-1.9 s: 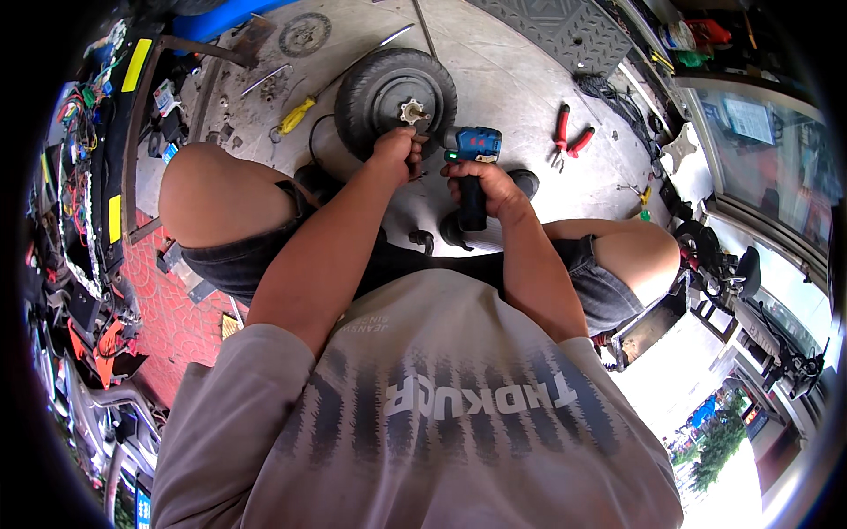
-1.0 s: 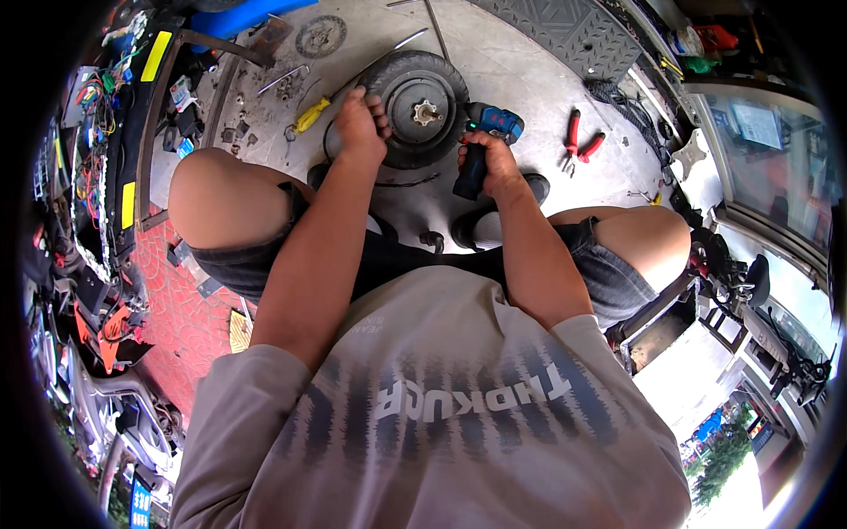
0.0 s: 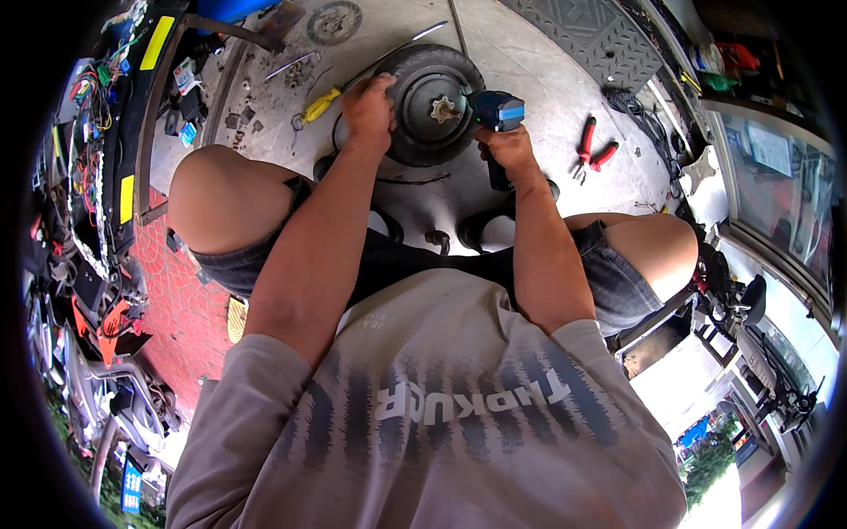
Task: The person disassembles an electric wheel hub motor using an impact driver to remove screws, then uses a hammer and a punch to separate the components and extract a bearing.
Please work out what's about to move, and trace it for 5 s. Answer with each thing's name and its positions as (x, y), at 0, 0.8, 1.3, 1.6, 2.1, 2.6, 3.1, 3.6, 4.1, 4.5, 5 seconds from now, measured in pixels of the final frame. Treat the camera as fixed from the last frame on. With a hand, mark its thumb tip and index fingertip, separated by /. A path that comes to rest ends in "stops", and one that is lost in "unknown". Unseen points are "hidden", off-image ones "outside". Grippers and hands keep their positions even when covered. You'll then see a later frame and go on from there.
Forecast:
blue cordless impact driver: (496, 119) (506, 126) (493, 118) (492, 117) (488, 116) (493, 116) (503, 110) (491, 109) (490, 100) stops
handful of small screws: hidden hidden (430, 92) (427, 94) (434, 94) (437, 91) (408, 93) hidden hidden hidden hidden
left hand: (391, 77)/(392, 82) (415, 82)/(421, 87) (427, 69)/(436, 71) (425, 68)/(434, 71) (426, 68)/(442, 74) (427, 64)/(444, 73) (398, 66)/(415, 70) (370, 65)/(367, 90) (373, 67)/(366, 95) (376, 68)/(371, 97) (383, 65)/(389, 89)
right hand: (477, 134)/(480, 133) (486, 134)/(478, 133) (471, 131)/(460, 127) (468, 130)/(459, 125) (467, 130)/(456, 127) (470, 129)/(459, 127) (480, 117)/(473, 115) (469, 119)/(467, 116) (467, 114)/(474, 112) stops

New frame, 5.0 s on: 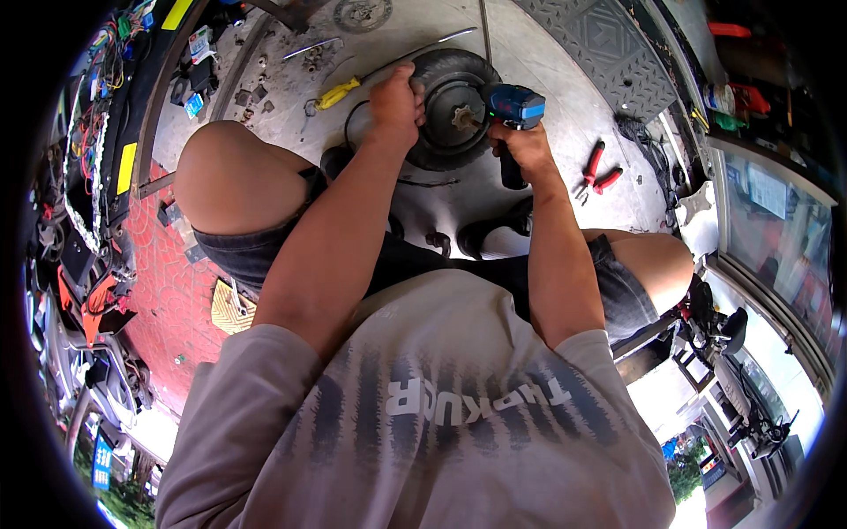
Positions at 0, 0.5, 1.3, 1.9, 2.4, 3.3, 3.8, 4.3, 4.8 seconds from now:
blue cordless impact driver: (513, 112) (523, 123) (543, 128) (483, 127) (471, 126) (474, 120) stops
left hand: (411, 64)/(414, 89) (444, 87)/(445, 101) (460, 85)/(458, 79) (407, 46)/(403, 68) (414, 65)/(413, 78) (415, 70)/(415, 72) (418, 71)/(413, 66) stops
right hand: (491, 129)/(491, 125) (499, 130)/(497, 125) (514, 129)/(514, 127) (454, 140)/(459, 135) (440, 139)/(447, 131) (448, 141)/(454, 135) stops

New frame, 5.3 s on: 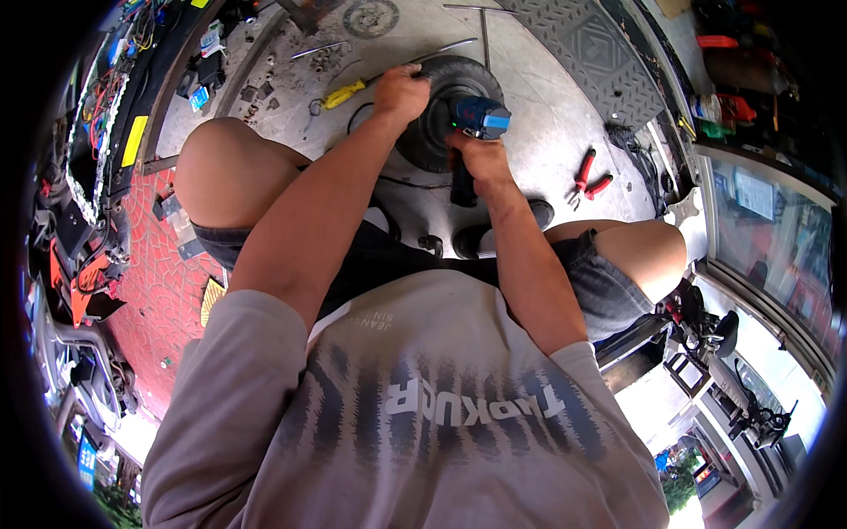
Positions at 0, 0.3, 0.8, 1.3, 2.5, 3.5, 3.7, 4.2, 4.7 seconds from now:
blue cordless impact driver: (476, 123) (476, 122) (476, 121) (478, 126) (570, 122) (560, 124) (544, 124) (504, 48) (428, 30)
left hand: (425, 77)/(417, 66) (427, 76)/(419, 66) (419, 74)/(418, 65) (445, 115)/(439, 98) (513, 32)/(519, 43) (296, 106)/(296, 111) (302, 104)/(300, 99) (306, 82)/(301, 72) (297, 171)/(295, 168)
right hand: (447, 137)/(452, 132) (445, 133)/(449, 130) (448, 135)/(452, 130) (451, 138)/(455, 133) (524, 125)/(524, 110) (525, 126)/(527, 122) (507, 126)/(512, 125) (494, 68)/(506, 52) (447, 39)/(448, 21)

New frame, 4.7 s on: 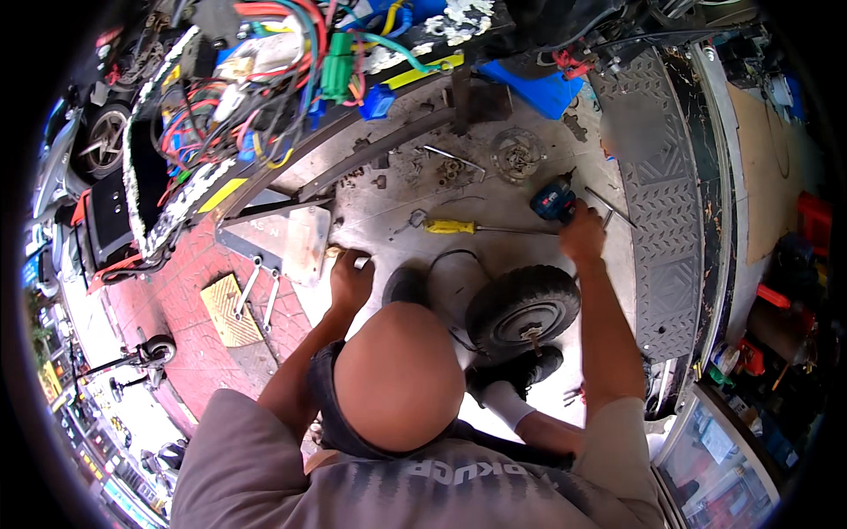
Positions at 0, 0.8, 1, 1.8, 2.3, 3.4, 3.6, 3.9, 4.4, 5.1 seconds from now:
hub motor wheel with black tire: (523, 312) (523, 312) (523, 312) (522, 305) (574, 356) (571, 343) (572, 346) (573, 346) (533, 317) (506, 311)
left hand: (369, 264)/(367, 257) (325, 311)/(324, 317) (319, 261)/(321, 260) (530, 268)/(510, 246) (578, 340)/(580, 342) (524, 304)/(509, 286) (529, 298)/(515, 274) (578, 318)/(550, 300) (522, 300)/(504, 274) (485, 252)/(467, 262)
right hand: (566, 224)/(577, 204) outside outside (541, 309)/(541, 314) (614, 340)/(592, 334) (606, 331)/(600, 337) (604, 331)/(597, 339) (592, 326)/(593, 334) (577, 318)/(561, 322) (565, 309)/(546, 316)

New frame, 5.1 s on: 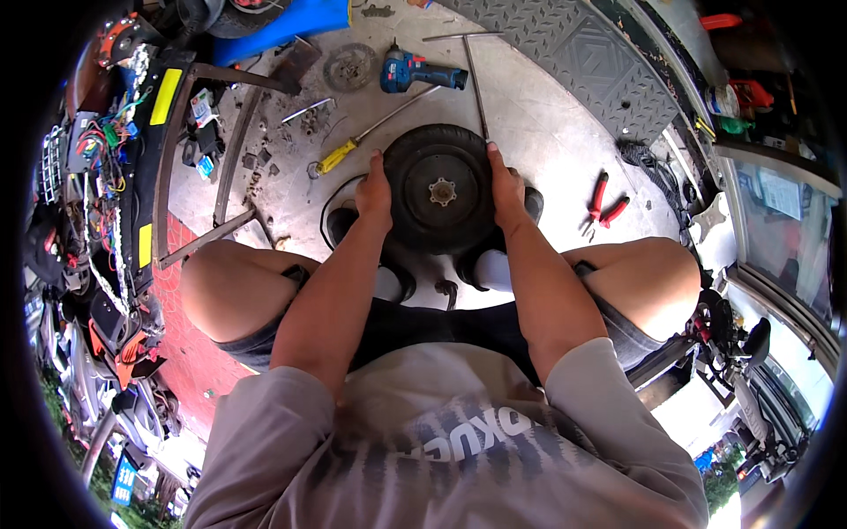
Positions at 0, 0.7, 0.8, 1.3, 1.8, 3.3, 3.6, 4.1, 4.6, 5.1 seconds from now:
hub motor wheel with black tire: (438, 188) (437, 201) (435, 187) (439, 195) (436, 190) (445, 190) (440, 180) (441, 184) (446, 173) (459, 171)
left hand: (376, 152)/(384, 176) (375, 162)/(379, 181) (373, 166)/(379, 184) (375, 160)/(380, 180) (373, 165)/(381, 187) (382, 175)/(370, 189) (377, 158)/(375, 181) (379, 169)/(379, 190) (404, 141)/(397, 160) (440, 133)/(410, 150)
right hand: (493, 148)/(497, 172) (488, 159)/(490, 182) (484, 163)/(489, 184) (497, 153)/(485, 177) (488, 148)/(491, 173) (496, 154)/(504, 175) (486, 135)/(501, 161) (485, 136)/(500, 161) (473, 142)/(498, 147) (483, 184)/(494, 206)

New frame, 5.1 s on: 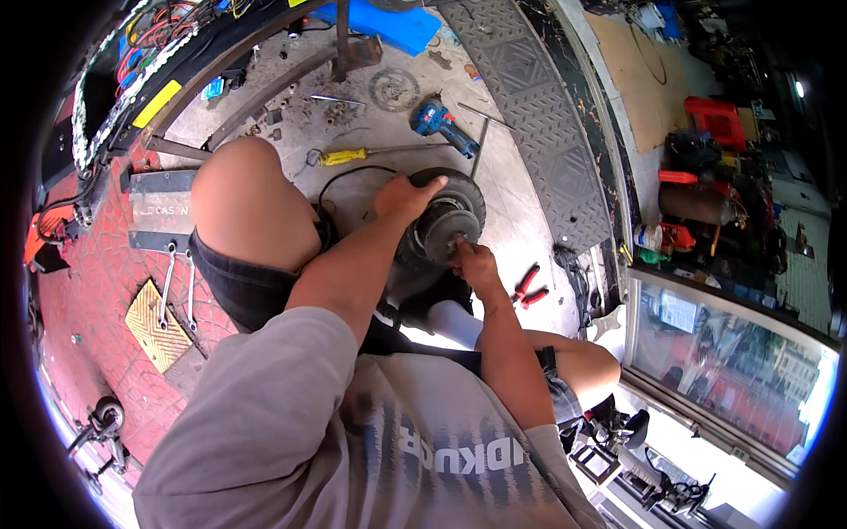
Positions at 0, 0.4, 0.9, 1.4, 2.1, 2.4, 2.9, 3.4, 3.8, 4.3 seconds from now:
hub motor wheel with black tire: (441, 218) (463, 233) (465, 233) (465, 236) (456, 240) (448, 242) (463, 260) (466, 261) (465, 263) (465, 253)
left hand: (444, 181)/(403, 183) (481, 214)/(444, 184) (480, 211)/(441, 183) (481, 208)/(441, 187) (460, 186)/(445, 197) (436, 211)/(424, 210) (446, 218)/(435, 223) (447, 217)/(440, 228) (446, 224)/(435, 231) (454, 210)/(436, 221)
right hand: (456, 237)/(454, 258) (467, 263)/(457, 290) (464, 265)/(464, 288) (463, 272)/(463, 294) (469, 283)/(469, 306) (471, 288)/(473, 308) (474, 300)/(471, 305) (476, 298)/(477, 306) (475, 296)/(475, 302) (466, 293)/(467, 296)

